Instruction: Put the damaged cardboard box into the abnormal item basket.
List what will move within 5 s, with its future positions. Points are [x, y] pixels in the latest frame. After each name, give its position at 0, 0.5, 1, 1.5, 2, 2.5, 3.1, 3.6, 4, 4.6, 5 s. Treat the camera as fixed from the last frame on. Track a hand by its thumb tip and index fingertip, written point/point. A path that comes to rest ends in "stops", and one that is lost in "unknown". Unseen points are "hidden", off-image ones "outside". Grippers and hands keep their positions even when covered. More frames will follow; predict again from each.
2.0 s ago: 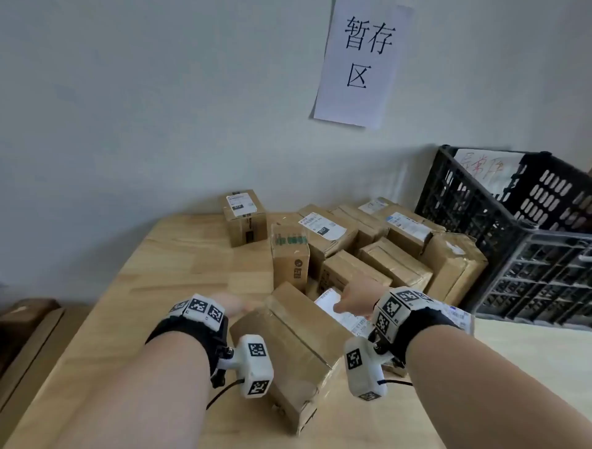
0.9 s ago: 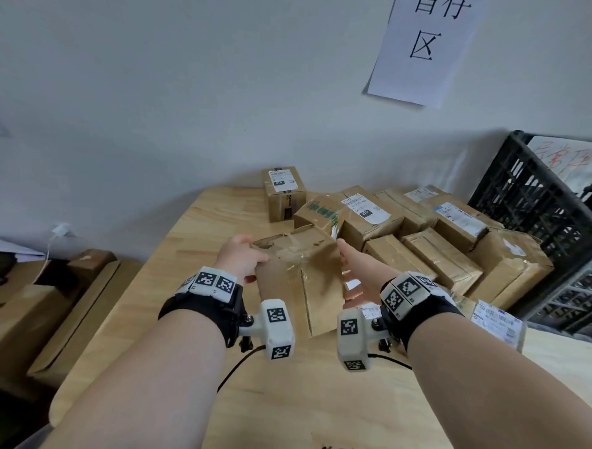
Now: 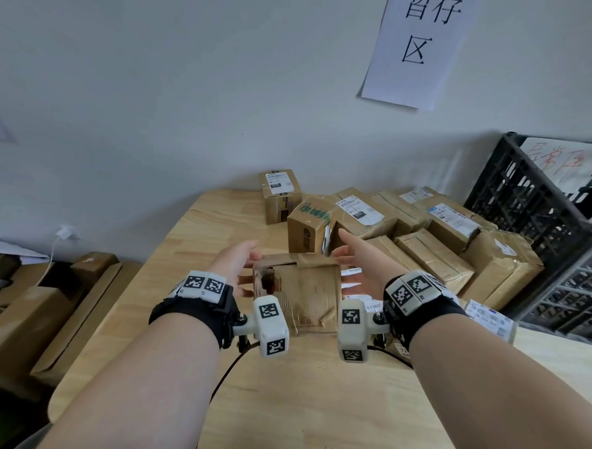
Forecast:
torn brown cardboard box with 4977 label: [298, 294] [297, 314] [295, 300] [291, 286] [270, 281] [254, 283] [258, 283] [265, 294] [264, 290] [275, 300] [276, 284]
left hand: [258, 244]/[263, 260] [272, 274]/[267, 285] [262, 245]/[267, 263] [262, 255]/[259, 268] [229, 266]/[230, 269] [208, 248]/[210, 267] [220, 248]/[211, 272] [222, 246]/[219, 280] [221, 244]/[216, 269] [234, 261]/[220, 287] [224, 239]/[226, 259]
right hand: [337, 234]/[332, 259] [327, 268]/[335, 275] [332, 245]/[329, 265] [321, 266]/[324, 275] [311, 267]/[312, 271] [289, 269]/[304, 271] [291, 273]/[301, 277] [295, 277]/[308, 287] [299, 268]/[309, 278] [306, 270]/[315, 297] [305, 236]/[310, 258]

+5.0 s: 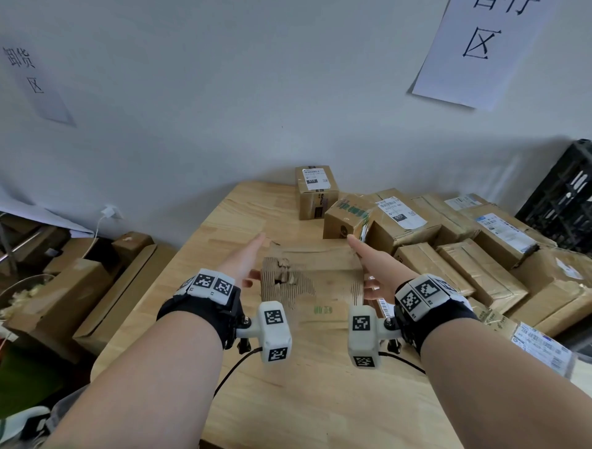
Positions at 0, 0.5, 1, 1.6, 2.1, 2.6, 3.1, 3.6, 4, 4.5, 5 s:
torn brown cardboard box with 4977 label: [312, 282] [304, 296] [305, 297] [309, 294] [308, 293] [308, 294] [309, 289] [310, 308] [310, 306] [318, 292] [322, 313]
left hand: [263, 232]/[262, 252] [282, 266]/[277, 270] [286, 283]/[274, 279] [285, 282]/[270, 290] [288, 245]/[269, 269] [289, 241]/[270, 273] [284, 269]/[274, 278] [286, 294]/[273, 297] [286, 288]/[269, 302] [305, 250]/[281, 272] [304, 293]/[287, 301]
right hand: [345, 236]/[347, 259] [327, 280]/[342, 269] [322, 287]/[347, 262] [318, 283]/[356, 280] [333, 253]/[350, 273] [322, 256]/[342, 271] [320, 276]/[341, 279] [321, 298]/[343, 297] [325, 292]/[345, 301] [333, 262]/[360, 269] [335, 292]/[361, 296]

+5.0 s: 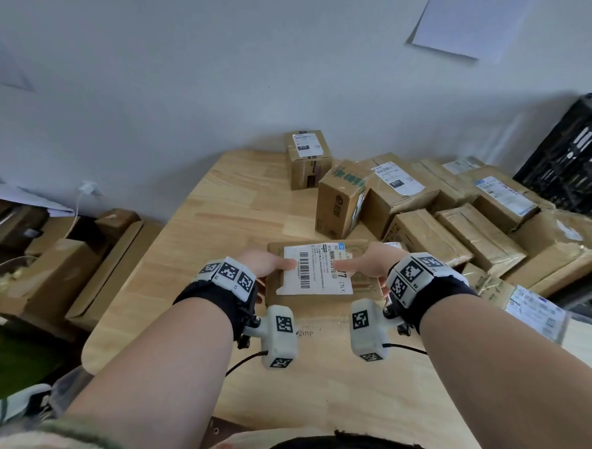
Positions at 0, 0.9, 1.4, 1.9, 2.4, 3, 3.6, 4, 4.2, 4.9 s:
torn brown cardboard box with 4977 label: [319, 285] [312, 286] [311, 293] [317, 266] [279, 251] [285, 253] [285, 254] [294, 226] [300, 230] [303, 241]
left hand: [299, 266]/[282, 274] [292, 264]/[267, 269] [297, 276]/[270, 286] [286, 260]/[274, 263] [246, 224]/[242, 243] [269, 244]/[264, 252] [271, 234]/[266, 262] [246, 167]/[260, 208] [269, 176]/[282, 206] [293, 231]/[285, 232]
right hand: [332, 264]/[358, 267] [332, 255]/[351, 271] [327, 277]/[352, 279] [338, 222]/[341, 235] [276, 243]/[303, 206] [284, 243]/[300, 238] [295, 221]/[301, 256] [330, 180]/[313, 211] [322, 182]/[314, 206] [306, 230]/[313, 223]

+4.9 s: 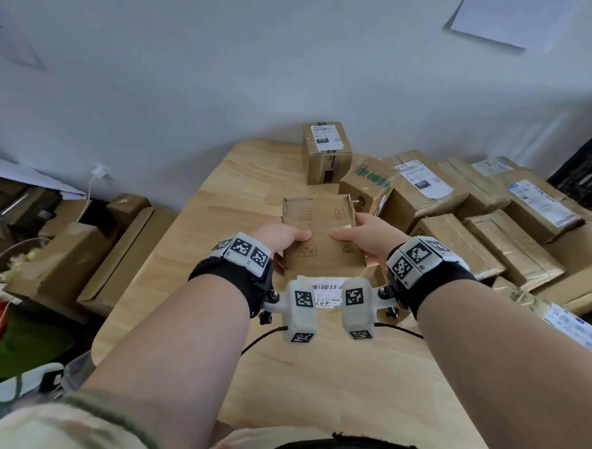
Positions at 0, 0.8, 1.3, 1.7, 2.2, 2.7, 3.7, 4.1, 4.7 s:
torn brown cardboard box with 4977 label: [322, 245] [311, 238] [298, 239] [284, 248] [262, 215] [413, 110] outside outside outside
left hand: [312, 234]/[303, 235] [291, 227]/[280, 169] [260, 224]/[270, 193] [231, 248]/[240, 186] [208, 221]/[210, 206] [345, 141]/[349, 136] outside outside outside
right hand: [327, 234]/[333, 226] [330, 228]/[319, 198] [320, 203]/[330, 226] [324, 205]/[322, 241] [283, 179]/[285, 207] [464, 100]/[461, 113] outside outside outside

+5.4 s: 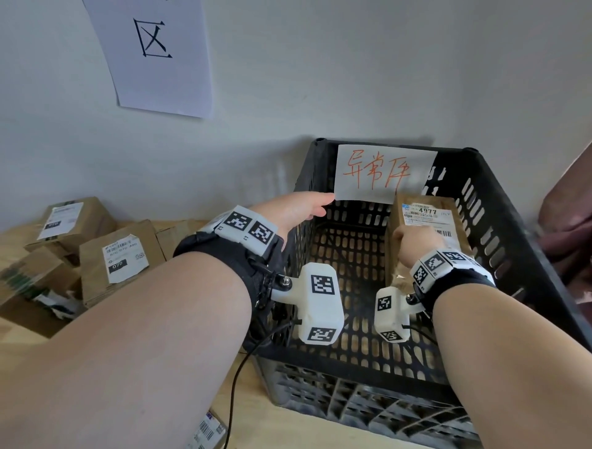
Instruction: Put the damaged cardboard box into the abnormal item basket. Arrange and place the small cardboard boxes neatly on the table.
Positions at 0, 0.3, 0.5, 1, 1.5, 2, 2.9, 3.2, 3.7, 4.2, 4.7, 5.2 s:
torn brown cardboard box with 4977 label: [426, 236] [424, 231] [411, 220] stops
small cardboard box with white label and green sticker: [82, 396] [82, 396] [82, 396] [82, 396] [82, 396] [82, 396] [74, 395] [67, 399] [50, 431] [24, 441] outside outside
left hand: [332, 197]/[326, 208] [331, 190]/[325, 205] [322, 191]/[316, 210] [235, 238]/[245, 252] [61, 384]/[65, 396] [7, 435]/outside outside/[30, 412] outside/[10, 418] outside outside outside outside
right hand: [413, 253]/[398, 237] [392, 252]/[392, 230] [390, 234]/[394, 230] [310, 216]/[312, 219] [126, 362]/[135, 362] outside [33, 409]/[68, 394] [26, 415]/[59, 406] outside/[30, 439] outside/[21, 424] outside/[18, 440] outside

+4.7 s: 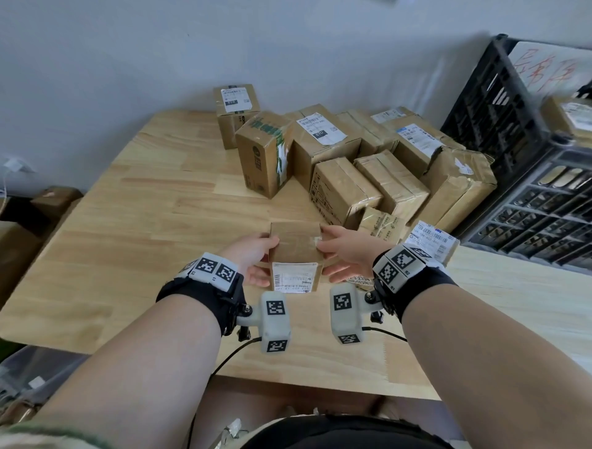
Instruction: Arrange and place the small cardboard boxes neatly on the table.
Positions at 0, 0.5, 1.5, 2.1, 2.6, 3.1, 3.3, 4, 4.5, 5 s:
small cardboard box with white label and green sticker: [296, 256] [296, 267] [297, 260] [288, 248] [276, 250] [282, 239] [286, 245] [288, 251] [295, 258] [301, 257]
left hand: [279, 238]/[277, 241] [273, 230]/[276, 238] [277, 221]/[279, 223] [264, 241]/[263, 234] [240, 243]/[244, 256] [246, 212]/[258, 234] [247, 206]/[265, 225] [257, 213]/[269, 230] [268, 194]/[283, 212] [270, 198]/[290, 213]
right hand: [316, 250]/[318, 230] [313, 238]/[313, 241] [320, 240]/[316, 226] [316, 248]/[314, 237] [310, 250]/[305, 248] [309, 223]/[312, 231] [319, 213]/[315, 226] [316, 226]/[318, 229] [300, 283]/[315, 241] [298, 284]/[324, 227]

